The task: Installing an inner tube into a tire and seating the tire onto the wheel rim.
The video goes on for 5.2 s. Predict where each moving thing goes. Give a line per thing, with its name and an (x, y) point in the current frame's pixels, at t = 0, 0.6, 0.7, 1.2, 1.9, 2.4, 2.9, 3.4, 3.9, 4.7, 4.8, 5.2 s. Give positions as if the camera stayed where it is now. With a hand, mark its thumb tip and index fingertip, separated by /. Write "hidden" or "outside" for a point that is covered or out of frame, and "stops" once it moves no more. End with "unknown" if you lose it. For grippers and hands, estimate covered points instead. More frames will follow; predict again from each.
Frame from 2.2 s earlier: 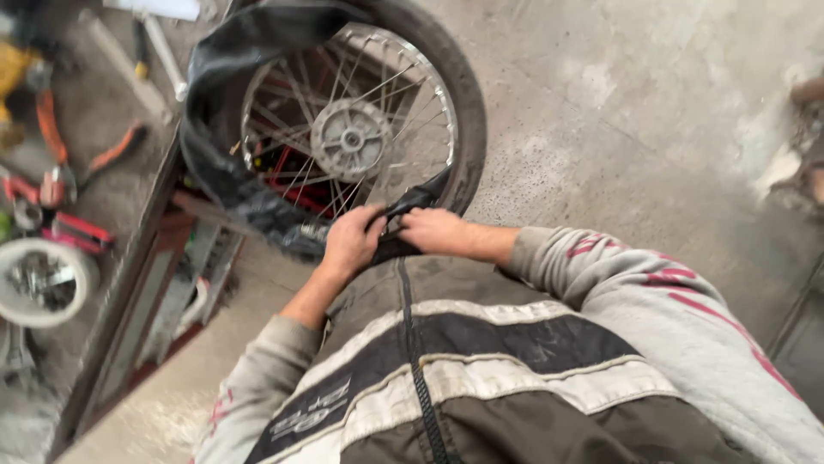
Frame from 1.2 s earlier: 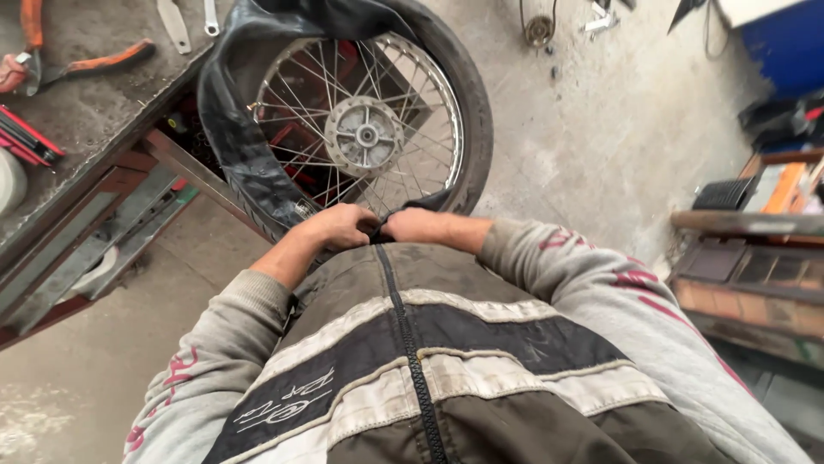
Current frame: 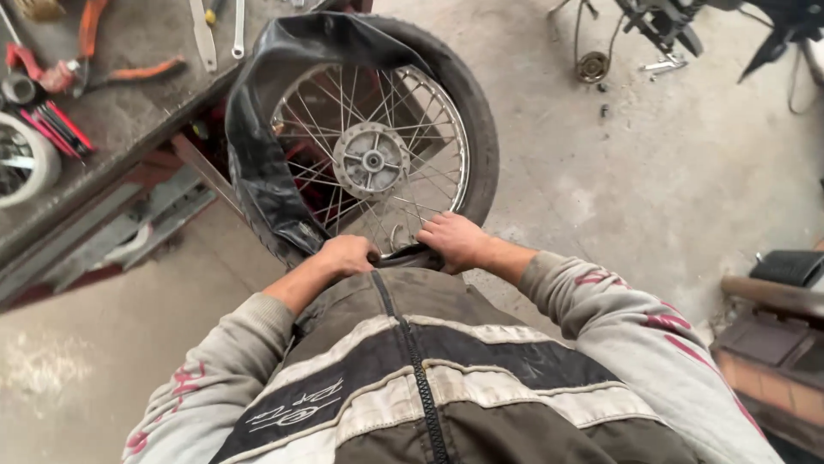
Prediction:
spoked motorcycle wheel with tire: (371, 159) (389, 160) (386, 158) (380, 163) (375, 160) (348, 153) (351, 152) (370, 170) (347, 179) (360, 174) (360, 176) (348, 182)
black rubber inner tube: (257, 168) (285, 192) (285, 195) (274, 197) (273, 220) (244, 226) (240, 221) (246, 215) (223, 198) (234, 198) stops
left hand: (380, 278)/(377, 262) (431, 272)/(421, 260) (434, 273)/(421, 265) (395, 239)/(385, 228) (373, 276)/(378, 256) (363, 266)/(373, 250) (365, 263)/(372, 252) (366, 264)/(376, 257) (378, 283)/(381, 274) (386, 277)/(386, 273) (387, 277)/(391, 269) (392, 294)/(385, 289)
right hand: (440, 271)/(422, 241) (451, 257)/(444, 248) (451, 256)/(444, 247) (469, 250)/(452, 238) (454, 201)/(452, 183) (403, 281)/(396, 258) (396, 266)/(387, 252) (395, 273)/(397, 265) (387, 281)/(390, 275) (430, 269)/(421, 260) (429, 269)/(425, 263) (421, 269)/(417, 264)

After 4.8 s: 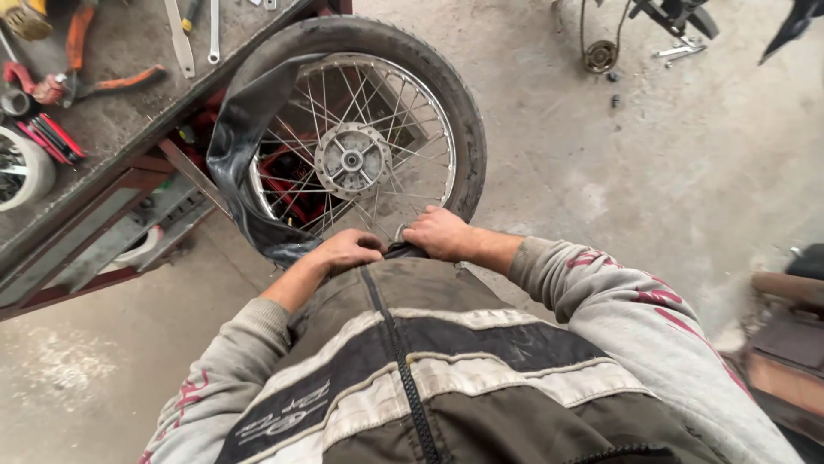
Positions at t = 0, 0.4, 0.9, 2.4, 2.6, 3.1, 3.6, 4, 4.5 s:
spoked motorcycle wheel with tire: (350, 159) (339, 165) (327, 162) (381, 158) (382, 154) (392, 114) (384, 117) (387, 125) (380, 124)
black rubber inner tube: (232, 180) (227, 178) (223, 156) (282, 211) (283, 219) (354, 223) (409, 213) (396, 163) (390, 204)
left hand: (379, 256)/(384, 249) (384, 273)/(379, 270) (357, 224)/(356, 225) (251, 178)/(247, 178) (256, 196)/(260, 195) (336, 234)/(344, 244) (386, 244)/(376, 196) (383, 152)/(382, 140) (371, 221)/(374, 202)
right hand: (419, 247)/(415, 242) (412, 248)/(408, 243) (395, 247)/(393, 243) (461, 201)/(484, 191) (468, 187)/(494, 172) (483, 58)/(500, 35) (473, 109)/(476, 86) (465, 182)/(459, 163) (454, 177)/(457, 161)

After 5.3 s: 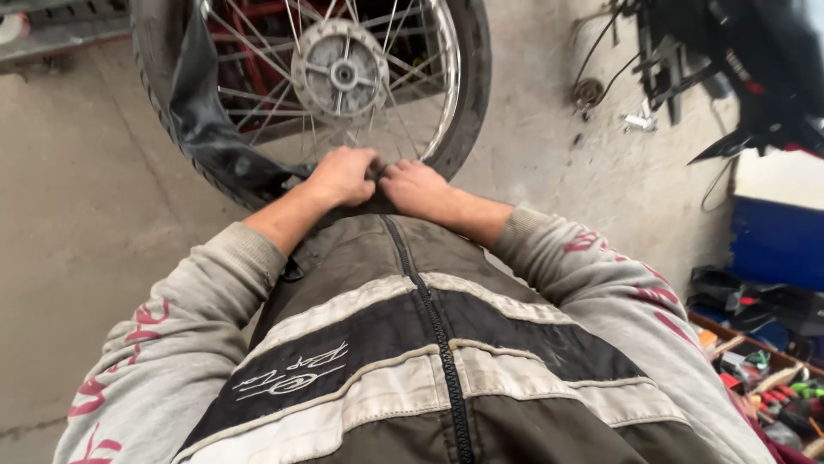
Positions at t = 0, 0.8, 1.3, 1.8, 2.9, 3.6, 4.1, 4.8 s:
spoked motorcycle wheel with tire: (341, 72) (292, 90) (308, 80) (297, 90) (356, 58) (346, 60) (327, 66) (289, 62)
black rubber inner tube: (232, 155) (172, 150) (183, 140) (186, 150) (303, 160) (305, 149) (204, 101) (153, 72)
left hand: (369, 183)/(374, 168) (337, 205)/(342, 197) (320, 195)/(317, 178) (319, 188)/(318, 187) (277, 164)/(287, 133) (290, 150)/(296, 133) (269, 168)/(281, 164) (274, 186)/(269, 187)
right hand: (393, 196)/(391, 190) (344, 207)/(342, 200) (352, 193)/(352, 183) (360, 200)/(354, 189) (403, 182)/(408, 165) (306, 229)/(309, 192) (288, 225)/(294, 189) (285, 195)/(287, 195)

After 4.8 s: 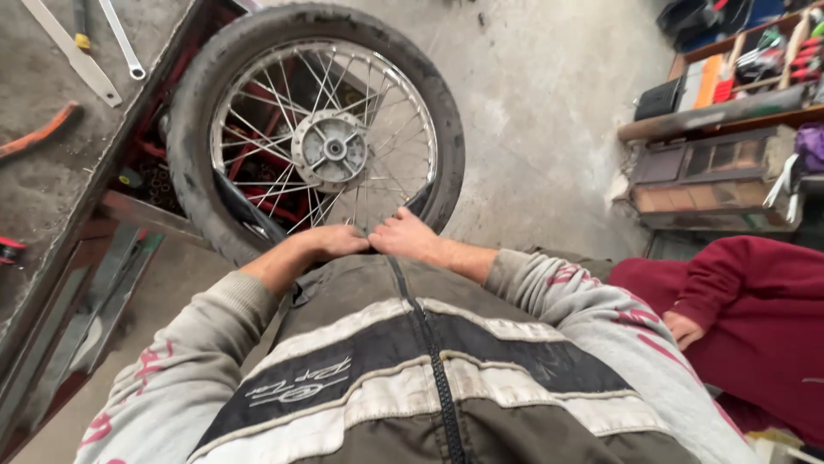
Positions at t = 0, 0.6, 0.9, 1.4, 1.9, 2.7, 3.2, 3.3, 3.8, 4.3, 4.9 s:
spoked motorcycle wheel with tire: (330, 150) (339, 146) (341, 133) (365, 113) (368, 120) (373, 117) (371, 119) (368, 124) (363, 128) (392, 106) (398, 103)
black rubber inner tube: (255, 217) (263, 211) (265, 200) (330, 206) (341, 216) (343, 202) (338, 210) (337, 212) (311, 214) (307, 150) (307, 122)
left hand: (369, 243)/(364, 247) (382, 251)/(373, 244) (389, 245)/(373, 240) (440, 203)/(414, 181) (458, 215)/(439, 185) (459, 205)/(433, 184) (446, 182)/(426, 166) (434, 144)/(430, 125) (428, 170)/(420, 133) (368, 130)/(347, 118) (363, 68)/(349, 87)
right hand: (383, 243)/(384, 242) (388, 237)/(390, 235) (462, 228)/(426, 185) (469, 169)/(454, 161) (474, 167)/(461, 157) (484, 169)/(460, 154) (486, 172)/(460, 156) (487, 173)/(461, 157) (475, 183)/(461, 165) (483, 149)/(468, 121) (467, 12)/(457, 16)

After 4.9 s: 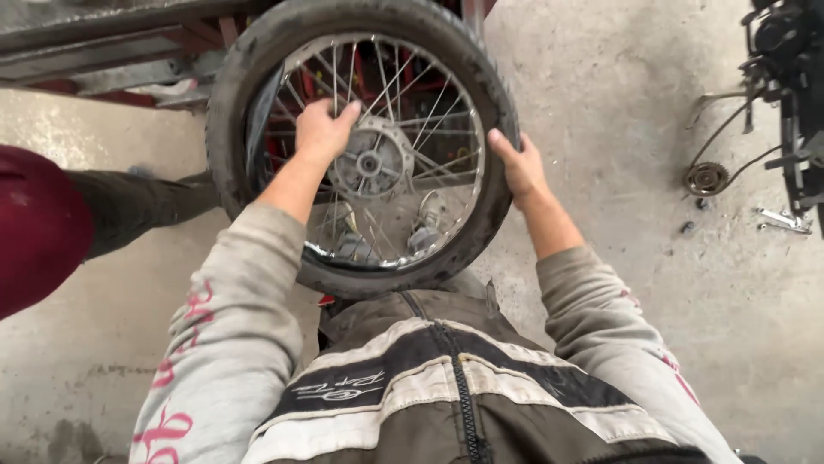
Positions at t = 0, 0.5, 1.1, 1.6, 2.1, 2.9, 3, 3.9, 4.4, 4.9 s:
spoked motorcycle wheel with tire: (368, 159) (397, 114) (388, 139) (350, 184) (374, 199) (377, 212) (379, 201) (371, 228) (374, 239) (394, 239)
black rubber inner tube: (263, 110) (246, 92) hidden hidden hidden hidden hidden hidden hidden hidden
left hand: (357, 106)/(343, 109) (358, 37)/(355, 71) (303, 66)/(325, 70) (322, 237)/(273, 182) (352, 273)/(298, 225) (322, 201)/(247, 121) (332, 199)/(249, 114) (331, 272)/(234, 201) (347, 279)/(262, 196) (374, 300)/(290, 220)
right hand: (491, 138)/(494, 132) (549, 205)/(576, 135) (456, 199)/(438, 138) (327, 247)/(316, 241) (361, 254)/(346, 264) (330, 296)/(333, 293) (334, 292)/(332, 292) (345, 228)/(322, 210) (335, 199)/(271, 207) (374, 185)/(306, 172)

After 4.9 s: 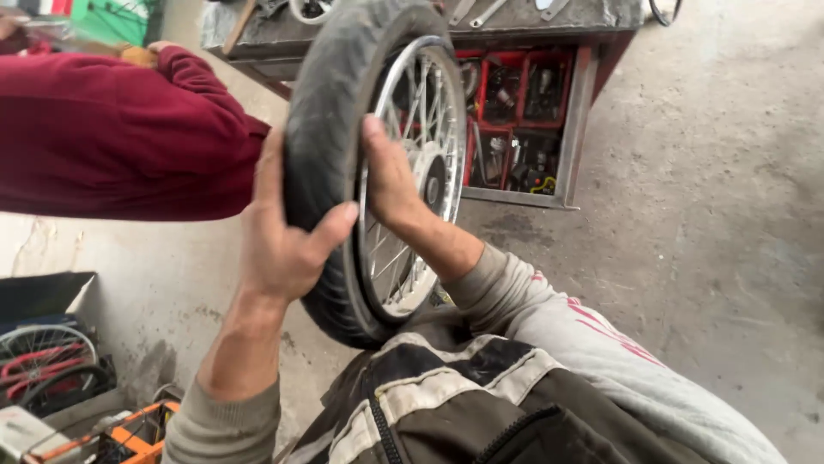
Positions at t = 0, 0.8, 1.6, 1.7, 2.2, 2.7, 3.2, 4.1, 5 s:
spoked motorcycle wheel with tire: (386, 170) (347, 152) (442, 188) (445, 185) (466, 153) (451, 151) (450, 164) stops
black rubber inner tube: hidden hidden (479, 94) (505, 98) (534, 68) (551, 105) (527, 89) (509, 87) (502, 88)
left hand: (342, 209)/(275, 129) (352, 211)/(345, 198) (361, 222)/(338, 198) (357, 197)/(334, 167) (384, 113)/(367, 69) (407, 98)/(400, 72) (411, 76)/(411, 78) (424, 67)/(412, 76) (449, 62)/(439, 63)
right hand: (369, 117)/(319, 112) (377, 189)/(442, 80) (513, 303)/(524, 285) (497, 302)/(507, 286) (495, 290)/(500, 287) (460, 46)/outside (444, 60)/(415, 1) (435, 56)/(415, 13) (430, 54)/(405, 18)

